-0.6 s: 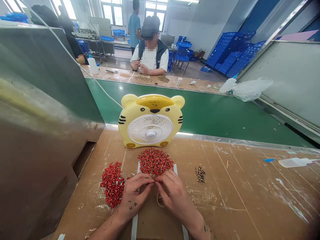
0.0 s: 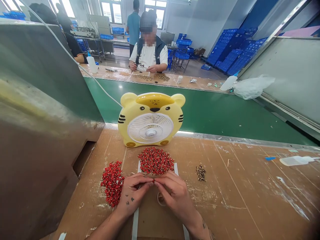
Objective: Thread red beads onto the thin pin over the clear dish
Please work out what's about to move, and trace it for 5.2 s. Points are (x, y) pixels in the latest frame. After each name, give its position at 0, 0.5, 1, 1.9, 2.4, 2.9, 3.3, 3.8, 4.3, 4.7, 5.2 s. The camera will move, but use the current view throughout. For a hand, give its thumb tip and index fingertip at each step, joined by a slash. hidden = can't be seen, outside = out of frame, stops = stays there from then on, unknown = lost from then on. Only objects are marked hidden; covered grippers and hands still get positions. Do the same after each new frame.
thin wooden toothpick: (163, 197) (163, 197) (163, 197) (163, 197) (162, 196) (162, 200) (162, 186) (163, 185) (164, 199) stops
small red bead: (154, 181) (156, 179) (169, 157) hidden hidden hidden hidden hidden hidden hidden hidden
left hand: (153, 182)/(155, 182) (154, 182)/(156, 177) (125, 175)/(127, 183) (152, 183)/(153, 183) (153, 186)/(153, 182) (155, 187)/(155, 184) (155, 186)/(155, 185) stops
right hand: (158, 182)/(153, 184) (161, 178)/(159, 181) (170, 154)/(168, 157) (165, 196)/(166, 201) (167, 195)/(167, 201) (168, 196)/(169, 202) (170, 185)/(171, 191) (171, 182)/(173, 191) (196, 179)/(192, 180) (200, 178)/(198, 183) (204, 181)/(202, 184)

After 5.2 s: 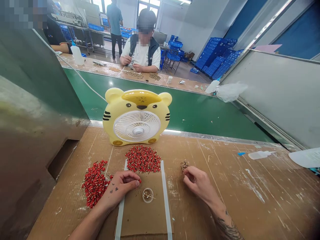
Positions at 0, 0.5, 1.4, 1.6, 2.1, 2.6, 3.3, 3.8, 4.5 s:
small red bead: (140, 182) (138, 181) (139, 179) (139, 180) (139, 177) (157, 158) hidden hidden hidden
small red bead: hidden hidden hidden hidden hidden hidden hidden (137, 177) (140, 183)
small gold metal cap: (183, 175) (147, 182) (140, 178) (140, 178) (140, 176) hidden hidden hidden hidden
left hand: (141, 183)/(140, 182) (140, 182)/(139, 180) (140, 181)/(139, 180) (140, 181)/(139, 180) (140, 181)/(141, 175) unknown
right hand: (186, 176)/(185, 179) (151, 182)/(148, 185) (142, 181)/(139, 183) (143, 180)/(141, 181) (143, 179)/(141, 181) (160, 157)/(158, 158) (154, 201)/(153, 202) (152, 199)/(150, 202) (151, 194)/(151, 199)

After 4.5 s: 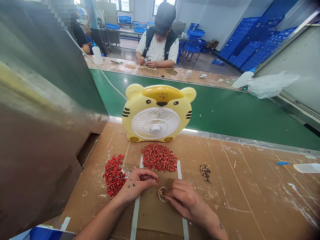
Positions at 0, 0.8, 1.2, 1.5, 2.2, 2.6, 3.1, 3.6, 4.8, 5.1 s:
thin wooden toothpick: (164, 196) (165, 182) (168, 187) (164, 193) stops
small gold metal cap: hidden hidden hidden hidden (200, 179) (160, 176) (156, 176) (155, 175) hidden hidden
left hand: (158, 183)/(158, 179) (159, 184)/(159, 180) (159, 183)/(158, 180) (158, 182)/(157, 179) (158, 180)/(157, 178) (157, 179)/(155, 178) (156, 179)/(155, 179) (156, 179)/(155, 177) (124, 175)/(127, 179) (126, 174)/(128, 179)
right hand: (167, 194)/(167, 198) (172, 182)/(170, 186) (173, 183)/(176, 192) (186, 184)/(186, 186) (201, 180)/(200, 183) (162, 178)/(160, 177) (158, 178)/(155, 179) (156, 177)/(153, 180) (173, 182)/(171, 184) (171, 198)/(168, 199)

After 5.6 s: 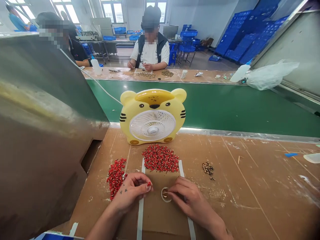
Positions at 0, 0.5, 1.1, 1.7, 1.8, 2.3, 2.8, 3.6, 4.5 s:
thin wooden toothpick: (166, 193) (167, 190) (174, 186) (163, 187) (164, 188) (166, 193) stops
small red bead: (149, 185) (151, 188) (155, 191) (156, 193) (156, 194) (156, 194) (156, 195) (157, 196) (158, 197)
small gold metal cap: hidden hidden hidden hidden hidden hidden hidden (173, 192) (159, 196)
left hand: (151, 186)/(150, 188) (152, 192)/(152, 190) (155, 196)/(155, 194) (157, 197)/(157, 195) (157, 197)/(157, 195) (157, 198)/(157, 196) (157, 197)/(157, 195) (158, 200)/(158, 198) (158, 202)/(158, 199)
right hand: (170, 192)/(169, 195) (172, 190)/(173, 198) (181, 183)/(183, 189) (169, 182)/(172, 189) (168, 183)/(172, 190) (172, 190)/(177, 195) (219, 182)/(213, 181) (176, 192)/(175, 196) (162, 194)/(160, 200)

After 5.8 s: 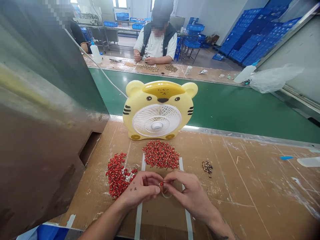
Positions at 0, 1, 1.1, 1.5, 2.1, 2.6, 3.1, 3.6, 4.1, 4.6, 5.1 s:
thin wooden toothpick: (167, 190) (167, 190) (167, 190) (167, 190) (167, 190) (166, 192) (166, 192) (166, 189) (169, 178) (166, 178) (168, 188)
small red bead: (162, 184) (176, 162) (179, 159) hidden hidden hidden hidden hidden hidden hidden hidden
small red bead: hidden hidden hidden hidden hidden (150, 173) (152, 172) (158, 179) stops
left hand: (160, 191)/(163, 183) (148, 177)/(151, 170) (139, 175)/(143, 172) (132, 174)/(136, 175) (136, 170)/(139, 172) (152, 174)/(155, 173) (154, 173)/(158, 172) (159, 180)/(161, 178) stops
right hand: (166, 183)/(165, 186) (176, 164)/(173, 164) (180, 161)/(177, 160) (185, 160)/(182, 161) (171, 189)/(168, 185) (169, 193)/(169, 196) (170, 188)/(171, 195) (169, 188)/(172, 195) (176, 175)/(177, 183) (171, 175)/(172, 182) (178, 182)/(178, 187)

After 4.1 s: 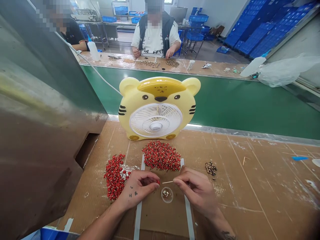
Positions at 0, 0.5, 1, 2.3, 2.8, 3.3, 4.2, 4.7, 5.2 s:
thin wooden toothpick: (169, 182) (166, 182) (168, 191) (167, 193) stops
left hand: (159, 186)/(160, 182) (159, 186)/(162, 185) (158, 184)/(161, 183) (159, 187)/(161, 182) (158, 185)/(161, 183) (156, 184)/(159, 183) (115, 156)/(123, 160) (95, 194)/(123, 194) outside
right hand: (176, 179)/(178, 188) (171, 179)/(172, 187) (179, 186)/(179, 191) (166, 182)/(164, 180) (161, 184)/(158, 187) (160, 182)/(158, 185) (177, 161)/(172, 160) (136, 226)/(134, 229) unknown

